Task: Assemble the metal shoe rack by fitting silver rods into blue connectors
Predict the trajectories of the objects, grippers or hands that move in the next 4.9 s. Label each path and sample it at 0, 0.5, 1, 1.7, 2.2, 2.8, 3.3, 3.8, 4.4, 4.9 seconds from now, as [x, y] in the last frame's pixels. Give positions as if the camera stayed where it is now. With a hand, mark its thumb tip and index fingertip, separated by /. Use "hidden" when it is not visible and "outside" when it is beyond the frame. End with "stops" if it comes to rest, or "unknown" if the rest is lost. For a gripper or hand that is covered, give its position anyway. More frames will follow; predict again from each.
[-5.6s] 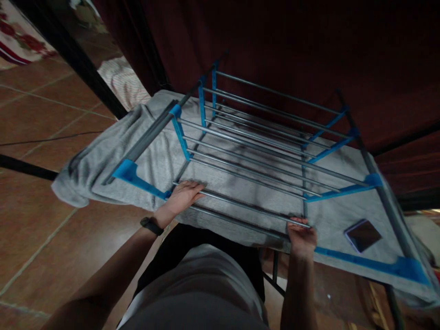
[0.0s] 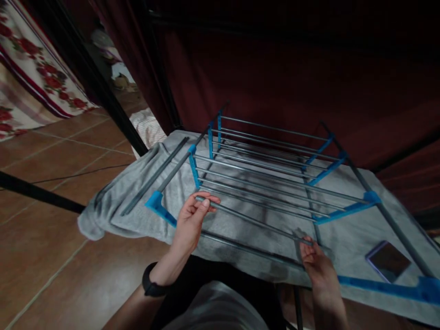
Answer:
silver metal rod: [253, 222] [248, 218] [227, 183] [264, 210] [250, 217] [249, 223] [257, 227] [245, 229] [249, 230] [247, 227]
left hand: [209, 200]/[210, 196] [211, 202]/[216, 198] [254, 210]/[251, 192] [258, 215]/[263, 208] [245, 221]/[247, 217] [230, 224]/[229, 221] [228, 227]/[227, 222] [231, 230]/[233, 226] [234, 228]/[240, 230] [232, 226]/[242, 222]
right hand: [311, 243]/[314, 240] [305, 241]/[306, 239] [266, 228]/[264, 226] [293, 230]/[292, 226] [293, 230]/[293, 225] [297, 235]/[297, 236] [318, 244]/[314, 244] [318, 248]/[313, 248] [318, 245]/[316, 246] [321, 244]/[314, 242]

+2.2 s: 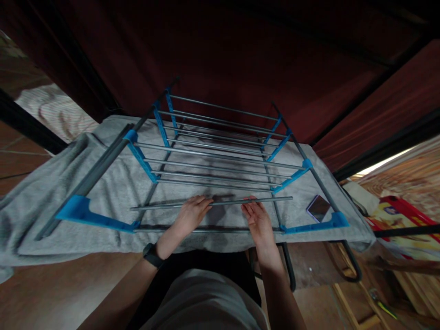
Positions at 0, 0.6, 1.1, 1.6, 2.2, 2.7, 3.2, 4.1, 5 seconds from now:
silver metal rod: [214, 203] [215, 208] [223, 210] [212, 215] [217, 215] [215, 212] [219, 208] [213, 202] [218, 201]
left hand: [210, 207]/[212, 203] [195, 214]/[195, 211] [194, 218]/[193, 213] [197, 219]/[200, 215] [200, 217]/[207, 217] [198, 215]/[209, 209] [186, 208]/[191, 205] [178, 200]/[179, 198] [165, 202]/[164, 200]
right hand: [252, 204]/[253, 200] [257, 208]/[258, 209] [273, 211]/[270, 212] [275, 214]/[271, 215] [275, 212]/[274, 213] [277, 210]/[272, 210] [274, 210]/[273, 209] [272, 205]/[270, 205] [269, 202]/[270, 201]

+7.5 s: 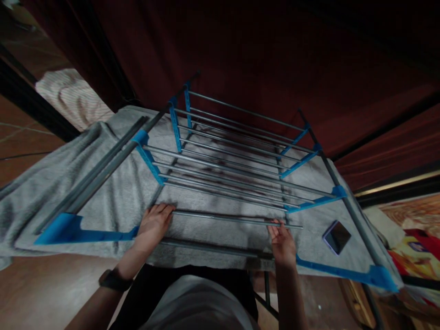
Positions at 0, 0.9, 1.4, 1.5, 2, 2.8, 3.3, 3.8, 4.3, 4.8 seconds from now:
left hand: [171, 214]/[175, 210] [176, 215]/[180, 210] [185, 221]/[189, 216] [189, 221]/[193, 217] [189, 222]/[191, 217] [188, 223]/[187, 217] [186, 222]/[189, 219] [187, 222]/[193, 217] [190, 221]/[191, 218] [197, 222]/[197, 216]
right hand: [281, 225]/[282, 224] [273, 222]/[275, 228] [272, 225]/[274, 230] [272, 225]/[274, 229] [274, 225]/[276, 224] [300, 225]/[293, 224] [295, 225]/[295, 222] [297, 225]/[298, 223] [295, 226]/[297, 224] [287, 228]/[290, 230]

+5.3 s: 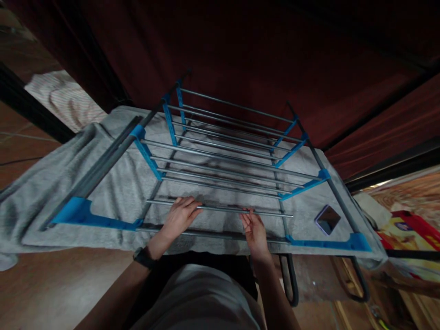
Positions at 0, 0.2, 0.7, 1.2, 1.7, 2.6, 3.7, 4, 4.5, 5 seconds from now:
silver metal rod: [220, 208] [223, 208] [229, 209] [227, 211] [222, 212] [222, 210] [226, 210] [225, 210] [222, 210] [220, 211]
right hand: [252, 212]/[253, 213] [248, 212]/[250, 213] [254, 213]/[256, 212] [245, 213]/[247, 213] [240, 214]/[241, 213] [240, 215]/[242, 212] [243, 214]/[245, 212] [244, 214]/[245, 212] [248, 214]/[249, 212] [250, 216]/[252, 213]

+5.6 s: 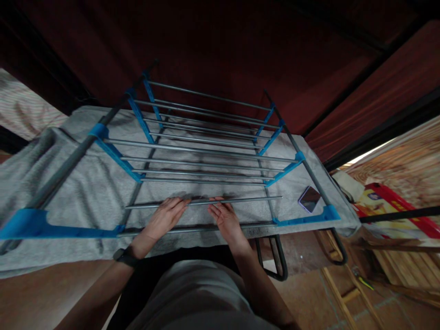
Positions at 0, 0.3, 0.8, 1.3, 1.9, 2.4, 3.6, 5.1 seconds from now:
silver metal rod: [208, 202] [206, 199] [282, 175] [211, 171] [211, 200] stops
left hand: [185, 210]/[191, 203] [181, 208]/[188, 197] [180, 206]/[187, 193] [180, 209]/[187, 202] [181, 215]/[192, 209] [181, 212]/[192, 205] [181, 208]/[182, 203] [172, 209]/[173, 202]
right hand: [219, 204]/[219, 201] [217, 200]/[215, 197] [260, 181]/[260, 170] [226, 187]/[221, 175] [212, 206]/[207, 198] [215, 211]/[208, 205] [259, 206]/[268, 196] [275, 201]/[275, 206]

